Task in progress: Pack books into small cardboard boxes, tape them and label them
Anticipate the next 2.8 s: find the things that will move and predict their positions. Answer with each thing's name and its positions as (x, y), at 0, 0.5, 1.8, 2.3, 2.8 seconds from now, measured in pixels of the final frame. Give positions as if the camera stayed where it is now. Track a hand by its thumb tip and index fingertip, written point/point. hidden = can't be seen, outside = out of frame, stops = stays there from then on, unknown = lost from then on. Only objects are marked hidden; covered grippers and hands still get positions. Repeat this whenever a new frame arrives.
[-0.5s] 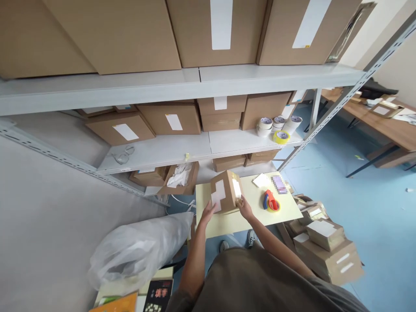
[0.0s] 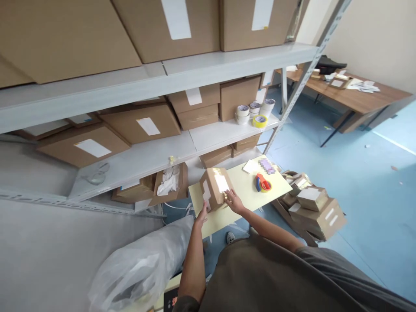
small labeled cardboard box: (216, 188) (214, 192) (333, 176) (336, 192) (332, 197)
right hand: (225, 200)/(223, 193) (228, 200)/(228, 192) (337, 194)/(338, 191) (337, 204)/(332, 205) unknown

